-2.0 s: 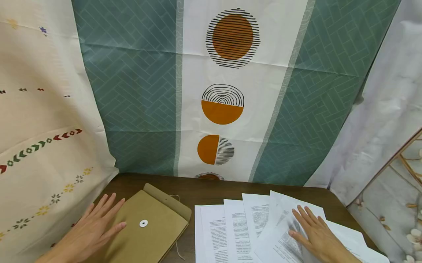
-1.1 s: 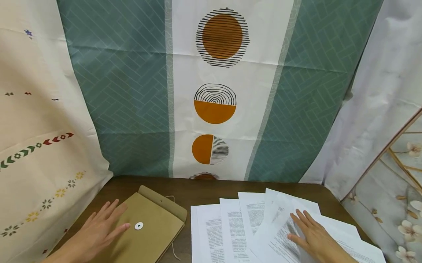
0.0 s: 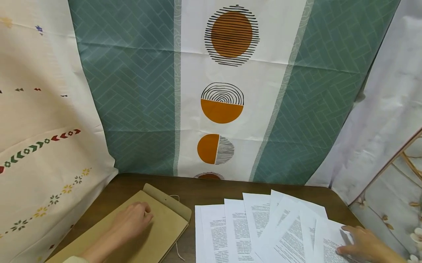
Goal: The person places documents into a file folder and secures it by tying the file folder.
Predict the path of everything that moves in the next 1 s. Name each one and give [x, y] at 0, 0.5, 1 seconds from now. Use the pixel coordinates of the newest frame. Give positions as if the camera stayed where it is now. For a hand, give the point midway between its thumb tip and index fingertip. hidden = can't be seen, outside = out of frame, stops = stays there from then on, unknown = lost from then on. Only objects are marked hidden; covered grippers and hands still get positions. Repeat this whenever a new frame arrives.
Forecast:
left hand: [148, 215] [151, 212] [157, 207]

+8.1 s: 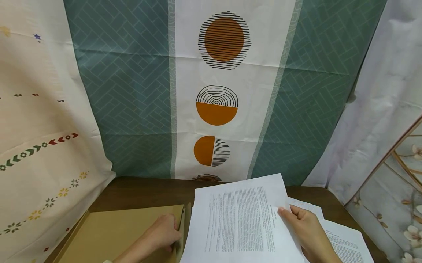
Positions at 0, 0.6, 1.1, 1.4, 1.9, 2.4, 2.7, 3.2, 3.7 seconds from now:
printed white paper sheet: [239, 221] [227, 232] [214, 233] [201, 235] [187, 236] stops
right hand: [276, 209] [266, 225] [249, 227] [235, 230] [211, 239] [196, 239] [197, 235] [191, 238] [192, 249]

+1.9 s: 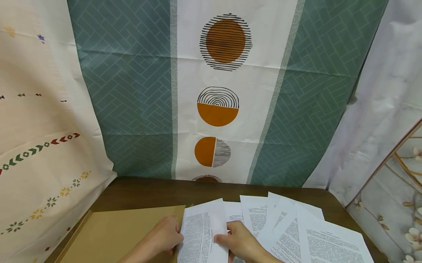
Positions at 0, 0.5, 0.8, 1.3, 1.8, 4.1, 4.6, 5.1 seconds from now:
right hand: [211, 240] [197, 239] [198, 236] [191, 239] [193, 250] [177, 260] [183, 258] [210, 244]

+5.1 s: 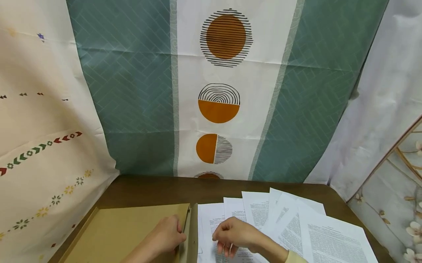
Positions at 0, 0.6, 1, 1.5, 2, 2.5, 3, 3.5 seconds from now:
brown string-tie file folder: [131, 239] [123, 247] stops
right hand: [213, 240] [258, 222] [289, 212] [314, 207] [328, 206] [335, 203] [338, 207] [336, 213]

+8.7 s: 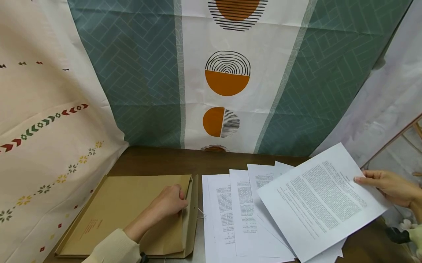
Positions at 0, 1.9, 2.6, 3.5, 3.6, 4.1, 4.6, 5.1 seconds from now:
printed white paper sheet: hidden [266, 195] [252, 199] [240, 200] [238, 200] [233, 202] [219, 210] [205, 212]

